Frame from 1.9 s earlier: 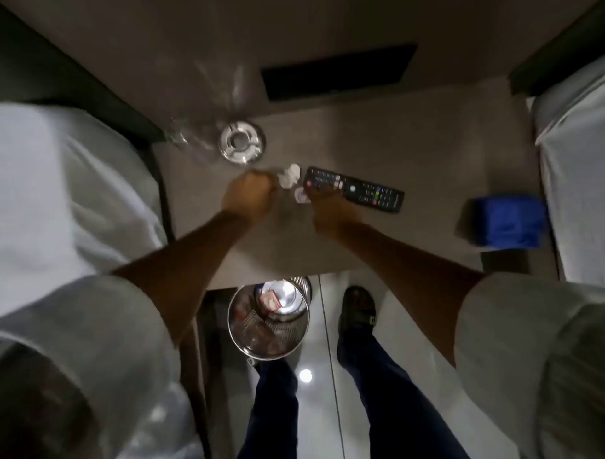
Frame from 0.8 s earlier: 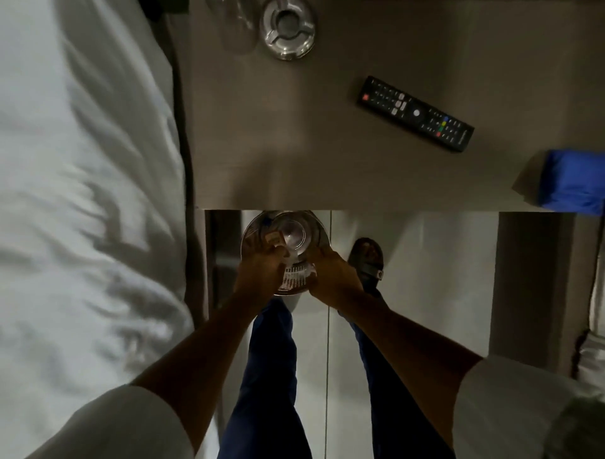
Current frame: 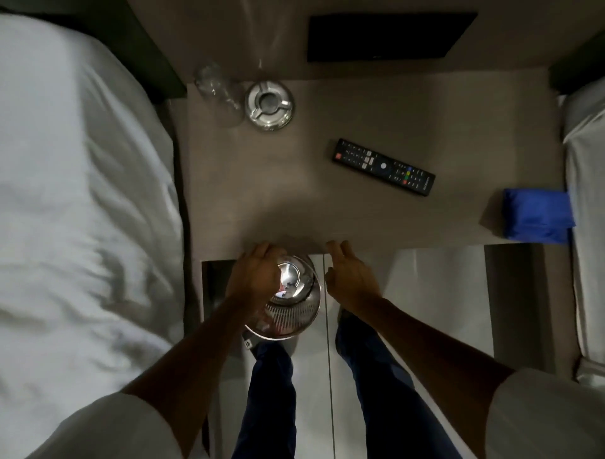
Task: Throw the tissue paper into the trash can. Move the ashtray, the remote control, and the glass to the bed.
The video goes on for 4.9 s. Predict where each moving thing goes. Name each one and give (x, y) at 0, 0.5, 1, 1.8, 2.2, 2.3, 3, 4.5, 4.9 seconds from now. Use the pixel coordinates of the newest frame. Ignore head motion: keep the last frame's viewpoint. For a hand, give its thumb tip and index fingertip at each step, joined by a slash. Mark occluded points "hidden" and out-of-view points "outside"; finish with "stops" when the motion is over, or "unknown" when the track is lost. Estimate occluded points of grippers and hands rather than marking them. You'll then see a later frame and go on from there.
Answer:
round metal ashtray: (269, 105) (274, 106) (292, 136) outside outside outside outside outside hidden
black remote control: (384, 167) (378, 167) (373, 177) outside outside outside outside outside hidden
clear drinking glass: (219, 94) (219, 94) (219, 94) (219, 94) (219, 94) (219, 94) (215, 97) outside hidden
left hand: (274, 274)/(280, 259) (301, 130)/(275, 101) (308, 156)/(295, 112) outside outside outside (169, 156)/(171, 139) (97, 180)/(88, 151) (315, 190)/(303, 167)
right hand: (326, 270)/(326, 246) (393, 197)/(399, 160) (380, 207)/(395, 175) outside outside outside (213, 106)/(199, 74) (174, 177)/(191, 147) (381, 196)/(392, 177)

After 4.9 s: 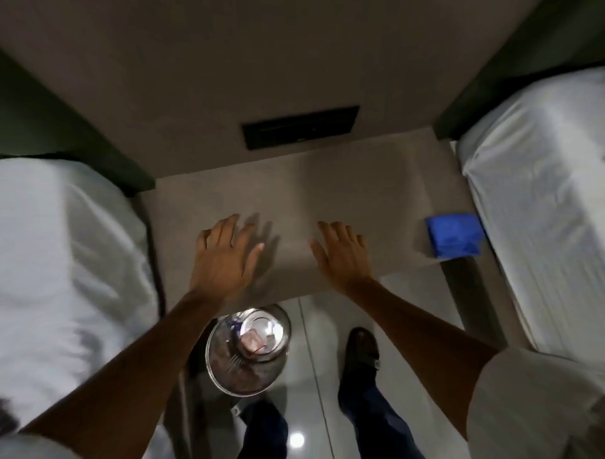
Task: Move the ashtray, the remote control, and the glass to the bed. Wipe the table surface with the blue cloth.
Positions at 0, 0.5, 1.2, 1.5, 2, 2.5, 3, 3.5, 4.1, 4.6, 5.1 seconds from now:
folded blue cloth: (454, 236) (446, 238) (445, 222) (388, 214) (430, 194) (403, 165) (397, 153) (306, 171) (222, 218) (277, 207) (210, 283)
left hand: (257, 247)/(248, 230) (330, 239)/(320, 217) (329, 238)/(319, 214) (330, 238)/(319, 214) (330, 239)/(319, 216) (331, 239)/(318, 216) (333, 240)/(322, 216) (263, 256)/(253, 239) (209, 288)/(187, 267) (204, 292)/(186, 273) (213, 340)/(185, 314)
right hand: (313, 242)/(321, 226) (438, 241)/(451, 224) (431, 225)/(449, 208) (372, 218)/(388, 199) (413, 195)/(429, 182) (395, 175)/(406, 156) (389, 159)/(400, 143) (293, 180)/(301, 162) (217, 234)/(219, 210) (262, 221)/(274, 199) (207, 306)/(204, 278)

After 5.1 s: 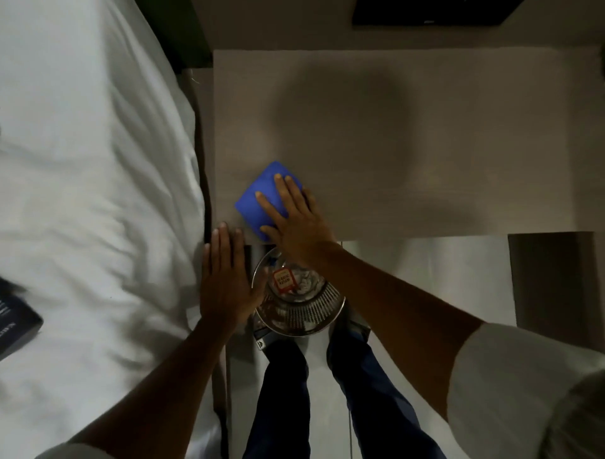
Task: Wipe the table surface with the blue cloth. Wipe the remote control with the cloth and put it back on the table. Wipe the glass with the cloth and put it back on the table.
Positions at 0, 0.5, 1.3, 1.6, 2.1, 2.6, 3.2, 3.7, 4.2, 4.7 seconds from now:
black remote control: (11, 320) (11, 320) outside outside (130, 225) (283, 158) (372, 165) (364, 165) stops
folded blue cloth: (271, 200) (459, 206) (276, 228) (194, 200) (103, 119) (319, 193) (455, 191) (437, 183) (209, 125) (7, 151)
left hand: (268, 267)/(237, 232) (286, 254)/(267, 220) outside outside (64, 199)/(146, 212) (258, 160)/(307, 167) (369, 159)/(368, 167) (348, 153)/(339, 156) (29, 138)/outside outside
right hand: (266, 226)/(266, 192) (415, 217)/(463, 194) (276, 227)/(279, 217) (184, 208)/(191, 177) (124, 163)/(87, 106) (330, 234)/(310, 184) (468, 202)/(457, 186) (450, 194)/(437, 176) (222, 137)/(216, 86) (73, 190)/outside

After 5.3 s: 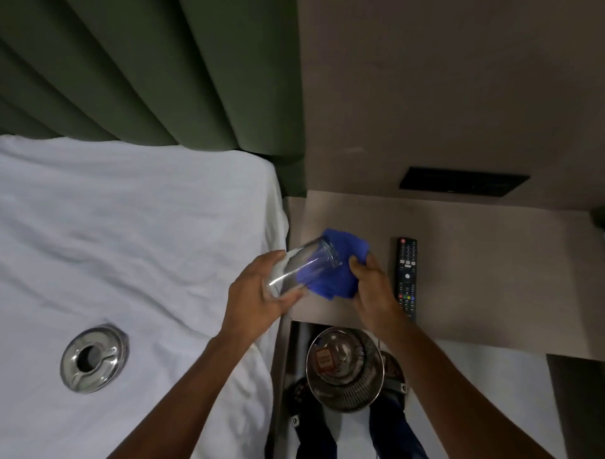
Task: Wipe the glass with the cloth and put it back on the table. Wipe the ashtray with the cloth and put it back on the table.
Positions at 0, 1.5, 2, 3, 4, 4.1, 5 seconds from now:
round metal ashtray: (94, 359) (94, 359) (94, 359) hidden (371, 222) (370, 219) (418, 214)
clear drinking glass: (302, 267) (325, 202) stops
folded blue cloth: (337, 264) (394, 268) (291, 261) (169, 312) (423, 295) (442, 308) (597, 331)
left hand: (307, 294)/(287, 253) (336, 218)/(315, 195) (231, 264)/(220, 241) (154, 335)/(170, 325) (361, 226)/(360, 228) (361, 223)/(360, 225) (594, 342)/(584, 321)
right hand: (347, 261)/(342, 247) (405, 262)/(402, 253) (292, 268)/(293, 249) (178, 341)/(150, 321) (435, 292)/(432, 282) (450, 304)/(460, 292) outside

